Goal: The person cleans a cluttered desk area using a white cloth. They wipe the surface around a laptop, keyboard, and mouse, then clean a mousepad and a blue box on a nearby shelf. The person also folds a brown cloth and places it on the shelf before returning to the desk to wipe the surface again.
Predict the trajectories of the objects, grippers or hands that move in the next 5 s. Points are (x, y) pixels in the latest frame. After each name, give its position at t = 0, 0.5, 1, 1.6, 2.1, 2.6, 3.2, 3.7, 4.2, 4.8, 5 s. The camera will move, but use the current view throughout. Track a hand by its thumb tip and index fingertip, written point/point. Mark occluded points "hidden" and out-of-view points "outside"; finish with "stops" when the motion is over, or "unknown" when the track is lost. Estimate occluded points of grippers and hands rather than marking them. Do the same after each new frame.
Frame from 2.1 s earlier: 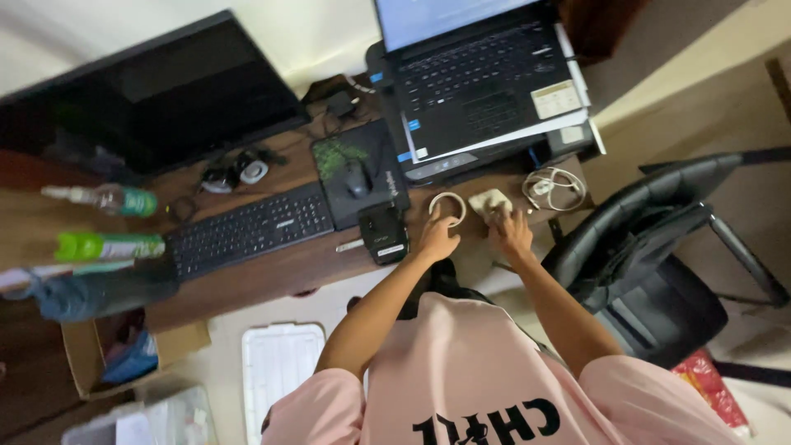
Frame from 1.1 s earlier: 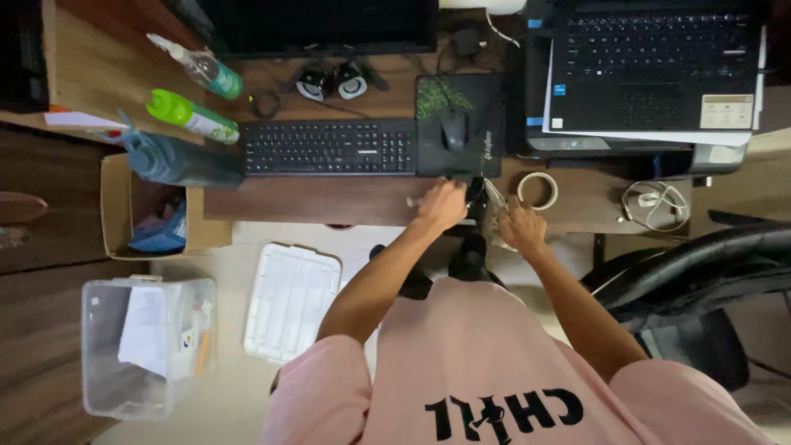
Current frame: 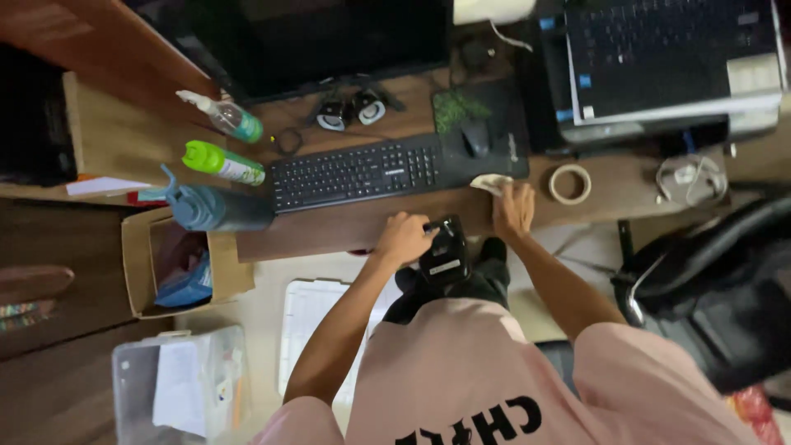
white cloth: (491, 184) (475, 200) (498, 211) (529, 239) (525, 232) (556, 216) (495, 203) (412, 138) (433, 156) (476, 199) (475, 192)
roll of masking tape: (569, 184) (569, 184) (544, 210) (575, 200) (567, 205) (601, 222) stops
black device with white label: (444, 251) (451, 243) (473, 235) (494, 210) (492, 207) (580, 203) stops
black computer mouse: (477, 137) (477, 137) (477, 137) (477, 137) (477, 137) (477, 137) (429, 169) (412, 171) (419, 176) (411, 142) (410, 145)
small white pen-like stick: hidden hidden (417, 247) (452, 230) (451, 216) (534, 212) stops
left hand: (437, 229)/(427, 224) (448, 233)/(442, 224) (474, 246)/(464, 229) (513, 237)/(505, 217) (505, 225)/(504, 208) (457, 184)/(449, 182) (454, 181)/(417, 158) (440, 177)/(411, 152) (418, 155)/(430, 154) (420, 151)/(410, 142) (420, 157)/(403, 137)
right hand: (498, 196)/(503, 180) (483, 216)/(487, 197) (509, 226)/(519, 201) (532, 233)/(541, 204) (531, 235)/(531, 213) (563, 224)/(570, 204) (505, 217)/(508, 197) (416, 166)/(407, 146) (437, 159)/(430, 148) (467, 203)/(484, 190) (472, 185)/(509, 158)

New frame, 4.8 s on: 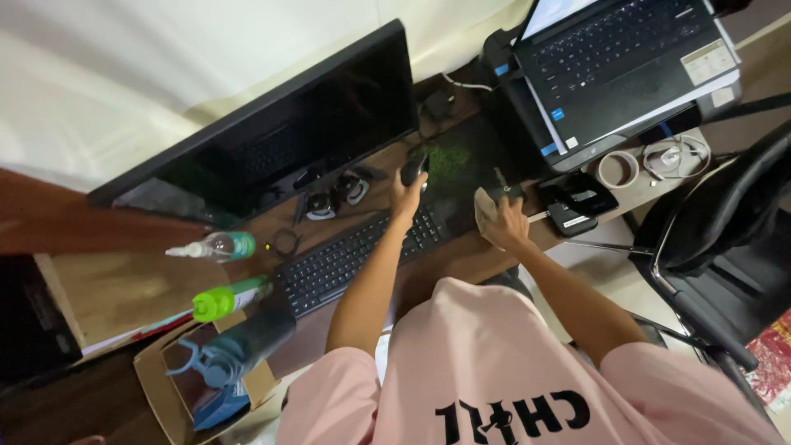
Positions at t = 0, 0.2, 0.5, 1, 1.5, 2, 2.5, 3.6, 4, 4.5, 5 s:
white cloth: (486, 209) (483, 203) (492, 199) (502, 202) (518, 185) (507, 233) (428, 311) outside outside (327, 397) (535, 323)
black computer mouse: (414, 166) (415, 169) (415, 177) (410, 183) (412, 184) (401, 206) stops
black and green mousepad: (470, 174) (470, 174) (470, 174) (492, 162) (488, 188) outside outside outside outside outside outside
left hand: (424, 173)/(413, 168) (425, 179)/(406, 164) (423, 187)/(401, 165) (413, 196)/(399, 170) (419, 192)/(407, 169) (428, 213)/(443, 225) (297, 359)/(327, 327) outside outside outside/(347, 403) (421, 366)/(421, 350)
right hand: (477, 214)/(491, 199) (479, 197)/(508, 165) (485, 193)/(526, 169) (495, 198)/(534, 168) (522, 169)/(515, 182) (507, 216)/(498, 211) (424, 305)/(423, 294) outside outside (324, 417)/(311, 398) (497, 280)/(498, 265)

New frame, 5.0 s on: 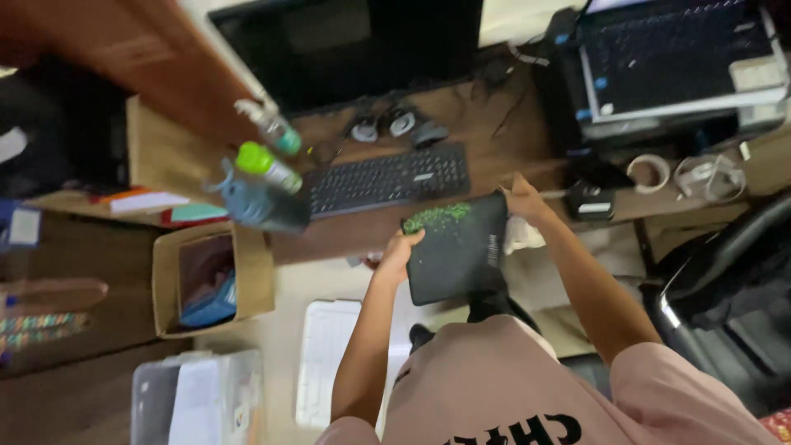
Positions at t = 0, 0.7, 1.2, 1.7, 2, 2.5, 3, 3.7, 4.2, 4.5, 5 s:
white cloth: (523, 231) (522, 161) (537, 139) (539, 144) (535, 149) (537, 139) (544, 150) (515, 192) (533, 192) (499, 217) (357, 363)
black computer mouse: (428, 133) (428, 133) (428, 133) (428, 133) (428, 133) (452, 148) hidden hidden (506, 164) hidden hidden
black and green mousepad: (456, 247) (486, 239) (536, 178) (541, 178) (527, 175) stops
left hand: (423, 229)/(425, 222) (485, 238)/(489, 228) (512, 173)/(488, 154) (525, 208)/(535, 175) (498, 173)/(500, 156) (461, 163)/(463, 147) (537, 177)/(519, 156) (507, 195)/(506, 177) (464, 233)/(457, 222) (431, 259)/(426, 246) (339, 385)/(320, 373)
right hand: (498, 188)/(502, 178) (522, 131)/(517, 128) (547, 104)/(537, 108) (547, 109)/(537, 114) (547, 119)/(545, 128) (548, 104)/(534, 110) (563, 118)/(548, 118) (518, 169)/(527, 164) (505, 200)/(497, 175) (465, 223)/(465, 207) (333, 370)/(321, 355)

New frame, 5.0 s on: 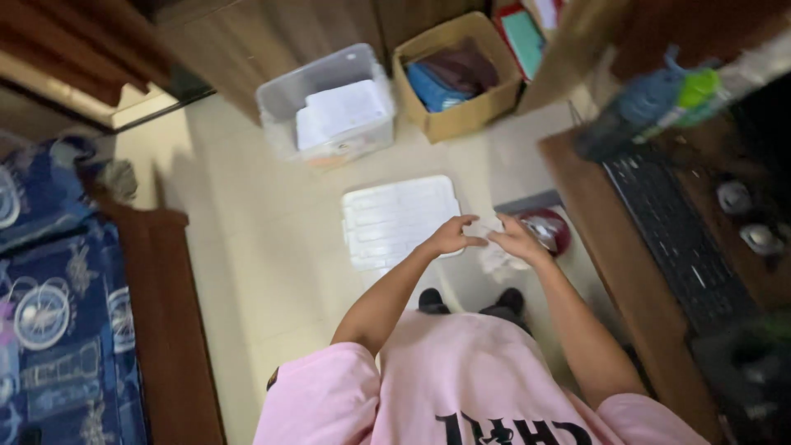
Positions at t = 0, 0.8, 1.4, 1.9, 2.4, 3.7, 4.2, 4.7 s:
white cloth: (498, 255) (358, 225) (366, 160) (410, 118) (406, 112) (399, 61) (318, 132) (324, 143)
brown cloth: (460, 68) (460, 68) (460, 68) (460, 68) (449, 116) (489, 2) (537, 53) (420, 77)
left hand: (482, 244)/(478, 223) (344, 208)/(346, 209) (361, 159)/(365, 156) (407, 117)/(407, 116) (402, 111)/(403, 112) (406, 33)/(393, 33) (328, 109)/(324, 101) (331, 109)/(338, 115)
right hand: (489, 234)/(492, 219) (365, 221)/(367, 202) (416, 148)/(417, 147) (441, 125)/(446, 125) (437, 135)/(441, 126) outside unknown

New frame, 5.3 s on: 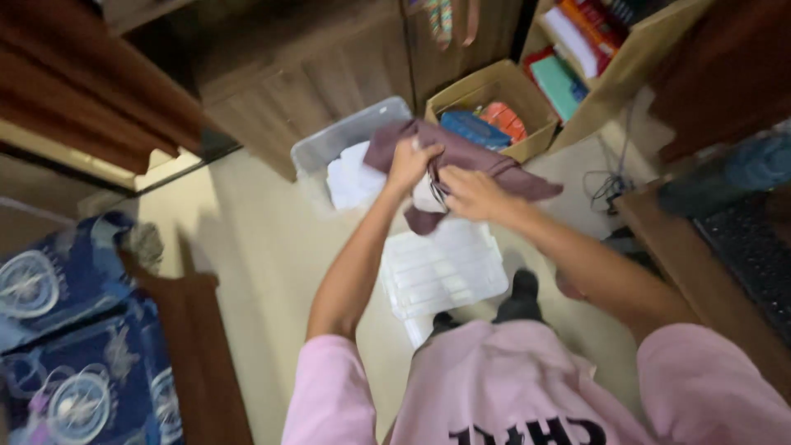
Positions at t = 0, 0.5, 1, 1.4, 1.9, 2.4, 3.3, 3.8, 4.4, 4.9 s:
white cloth: (428, 194) (415, 88) hidden hidden hidden outside outside outside outside outside
brown cloth: (463, 167) (435, 124) outside outside outside outside outside outside outside outside
rust-brown curtain: (723, 74) (723, 74) (723, 74) (723, 74) (723, 74) outside outside outside outside outside
left hand: (431, 145)/(433, 149) (414, 98)/(446, 81) outside outside outside outside outside outside outside outside
right hand: (452, 194)/(448, 174) (471, 111)/(464, 87) outside outside (633, 43)/(664, 9) (767, 21)/(788, 19) outside outside outside outside

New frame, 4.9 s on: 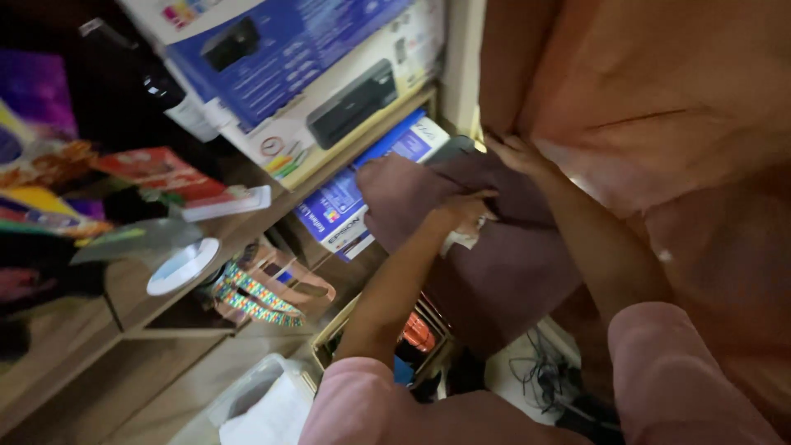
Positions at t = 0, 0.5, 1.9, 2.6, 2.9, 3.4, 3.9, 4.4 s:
white cloth: (463, 235) (462, 222) (341, 315) (342, 383) (349, 392) (363, 381) (354, 350) (298, 417)
brown cloth: (482, 241) (486, 236) (484, 206) stops
blue shoe box: (403, 368) (403, 368) (403, 368) (403, 368) (304, 373) (314, 371) (290, 396) outside
rust-brown curtain: (655, 148) (544, 356) stops
left hand: (473, 237)/(499, 220) (473, 217)/(500, 186) (317, 285)/(320, 282) (333, 384)/(337, 385) (352, 384)/(341, 386) (347, 380)/(330, 386) (308, 408)/(313, 393) (279, 441)/(284, 406)
right hand: (486, 139)/(496, 136) (471, 141)/(476, 135) (338, 308)/(335, 290) (327, 380)/(324, 368) (327, 373)/(327, 364) (352, 366)/(351, 363) (349, 337)/(353, 330) (308, 407)/(301, 376)

